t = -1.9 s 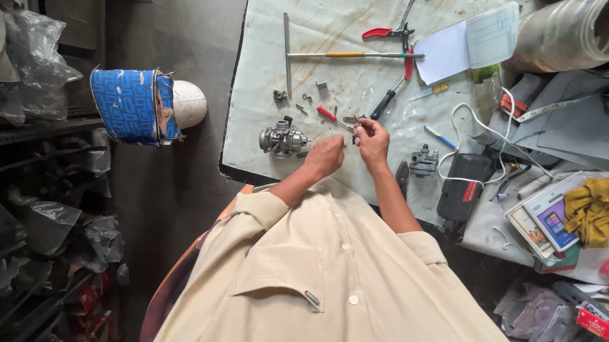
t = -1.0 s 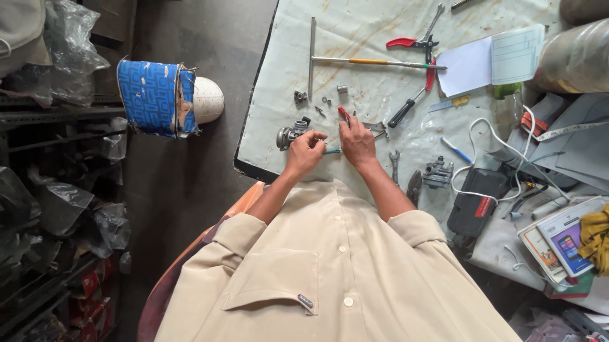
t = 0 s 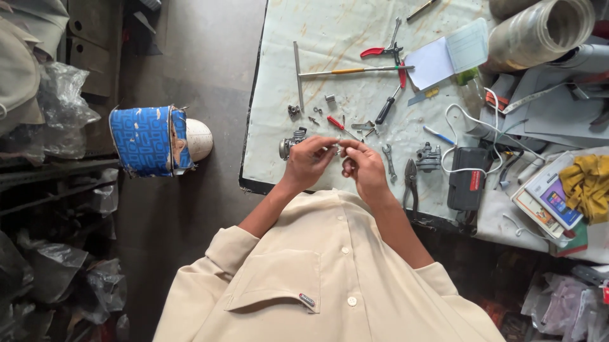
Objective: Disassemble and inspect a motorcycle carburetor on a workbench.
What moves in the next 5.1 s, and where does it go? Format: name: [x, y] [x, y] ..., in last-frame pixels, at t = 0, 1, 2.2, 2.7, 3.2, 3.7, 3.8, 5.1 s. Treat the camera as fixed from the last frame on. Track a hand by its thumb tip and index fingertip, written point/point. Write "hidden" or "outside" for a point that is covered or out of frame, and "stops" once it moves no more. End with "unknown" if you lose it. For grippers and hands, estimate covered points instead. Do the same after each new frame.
silver motorcycle carburetor: [290, 144] [290, 144] [290, 144] [290, 144] [305, 147] [307, 144] [306, 144] [329, 169]
small slender metal screw: [340, 149] [345, 153] [352, 155] [347, 149] [349, 148] [349, 149] [350, 149] [360, 162]
left hand: [335, 150]/[338, 141] [343, 157]/[345, 147] [342, 151]/[347, 151] [304, 135]/[313, 132] [304, 167]/[284, 135] [307, 161]/[295, 137] [305, 161]/[295, 140] [314, 184]/[317, 146]
right hand: [350, 150]/[342, 144] [350, 158]/[350, 150] [354, 161]/[357, 153] [358, 158]/[357, 150] [358, 155]/[356, 150] [359, 156]/[356, 152] [359, 157]/[357, 153] [362, 168]/[364, 159]

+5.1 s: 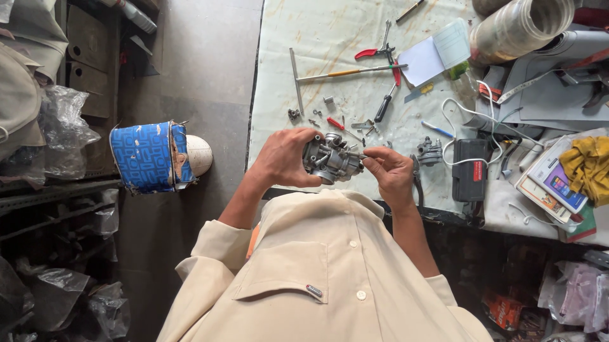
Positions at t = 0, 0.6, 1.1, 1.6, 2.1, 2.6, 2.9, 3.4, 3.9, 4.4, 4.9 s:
silver motorcycle carburetor: [332, 159] [336, 159] [336, 159] [334, 159] [336, 158] [337, 151] [329, 151] [349, 155] [374, 130] [391, 117] [395, 113]
small red-handled screwdriver: [341, 126] [341, 126] [341, 126] [341, 126] [341, 126] [341, 126] [341, 126] [341, 126] [334, 121] [329, 117] [314, 135]
left hand: [318, 177]/[319, 141] [321, 178]/[320, 140] [322, 179]/[323, 141] [323, 180]/[323, 141] [323, 178]/[324, 141] [320, 174]/[322, 138] [313, 173]/[315, 138] [322, 164]/[353, 128] [346, 129]/[353, 106] [317, 128]/[326, 111] [305, 144]/[306, 141]
right hand: [364, 161]/[365, 152] [367, 160]/[369, 147] [369, 161]/[370, 153] [369, 161]/[373, 153] [364, 162]/[366, 151] [370, 150]/[368, 143] [367, 145]/[351, 149] [367, 147]/[341, 148] [384, 150]/[366, 141] [396, 152]/[378, 139] [411, 137]/[384, 128]

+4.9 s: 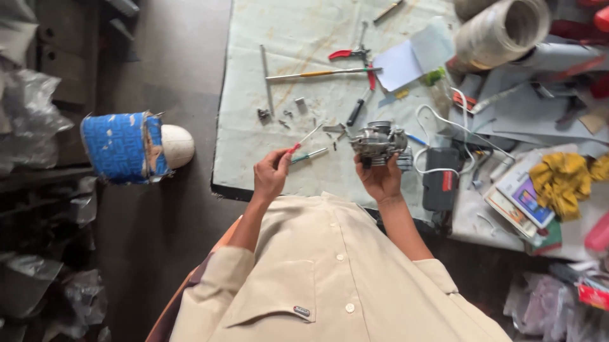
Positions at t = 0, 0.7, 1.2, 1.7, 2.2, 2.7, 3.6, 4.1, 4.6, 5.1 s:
silver motorcycle carburetor: [378, 143] [365, 146] stops
small red-handled screwdriver: [298, 145] [323, 163] [320, 163] [320, 163] [317, 164] stops
left hand: [289, 154]/[290, 150] [305, 161]/[308, 161] stops
right hand: [396, 154]/[370, 141] [389, 150]/[360, 144] [387, 150]/[359, 143] [386, 151]/[358, 143] stops

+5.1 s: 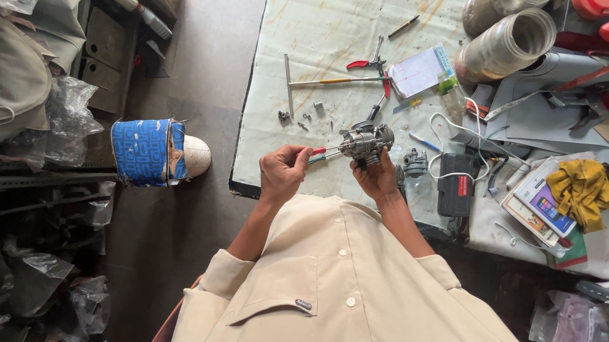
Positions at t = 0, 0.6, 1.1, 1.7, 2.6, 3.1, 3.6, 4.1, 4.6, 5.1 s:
silver motorcycle carburetor: [366, 143] [367, 141] [366, 140] [357, 138] stops
small red-handled screwdriver: [323, 150] [325, 153] [318, 150] [302, 139] [295, 133] stops
left hand: [309, 149]/[310, 150] [311, 153]/[314, 155] [299, 144]/[303, 143] [279, 137]/[279, 133] [273, 129]/[272, 130] [272, 124]/[268, 125] [273, 124]/[271, 123] [274, 125]/[272, 123] [274, 129]/[271, 123] [276, 130]/[271, 126]
right hand: [387, 147]/[360, 141] [387, 146]/[362, 140] [385, 146]/[360, 140] [370, 146]/[353, 141] [362, 149]/[351, 144] [354, 150]/[346, 144] stops

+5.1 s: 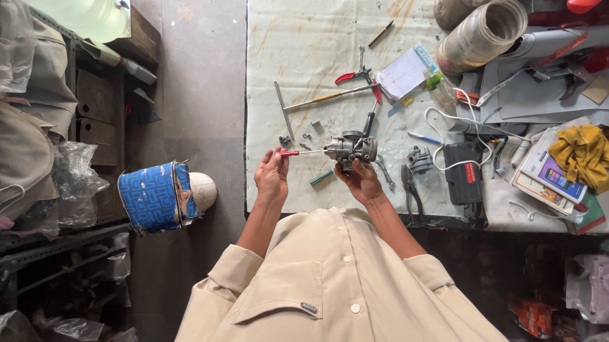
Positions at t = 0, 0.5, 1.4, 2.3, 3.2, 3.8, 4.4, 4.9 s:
left hand: [277, 154]/[272, 150] [275, 152]/[272, 149] [274, 150]/[271, 149] [275, 152]/[272, 149] [277, 148]/[283, 149] [279, 147]/[276, 156] [285, 147]/[284, 147] [279, 144]/[283, 139]

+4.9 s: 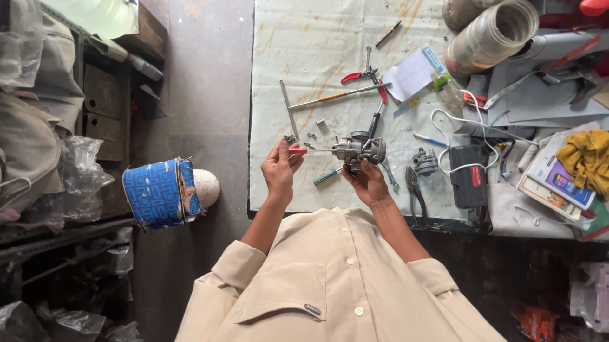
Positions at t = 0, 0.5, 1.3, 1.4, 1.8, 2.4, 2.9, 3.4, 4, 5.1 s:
silver motorcycle carburetor: [360, 150] [362, 151] [361, 155] [361, 158] [350, 163] [341, 166] [334, 162] [339, 151] [343, 150] [339, 130]
small red-handled screwdriver: [304, 151] [308, 153] [298, 168] [300, 170] [307, 172] [306, 176] [306, 176] [306, 176] [306, 176] hidden
short silver metal cylinder: [322, 125] [322, 125] [322, 125] [322, 125] [322, 125] [322, 125] [322, 125] [322, 125] [322, 125] [345, 148]
left hand: [282, 143]/[286, 138] [293, 150]/[292, 137] [287, 168]/[290, 167] [290, 168]/[293, 168] [305, 172]/[297, 169] [342, 190]/[329, 150] [346, 184]/[320, 156] [334, 171]/[321, 146] [325, 128]/[321, 117] [345, 151]/[332, 123]
right hand: [365, 160]/[353, 155] [367, 160]/[357, 154] [374, 159]/[362, 161] [374, 163]/[361, 165] [364, 167]/[358, 172] [358, 160]/[348, 159] [352, 152]/[341, 147] [340, 167]/[348, 141] [337, 166]/[354, 146] [351, 149]/[342, 139]

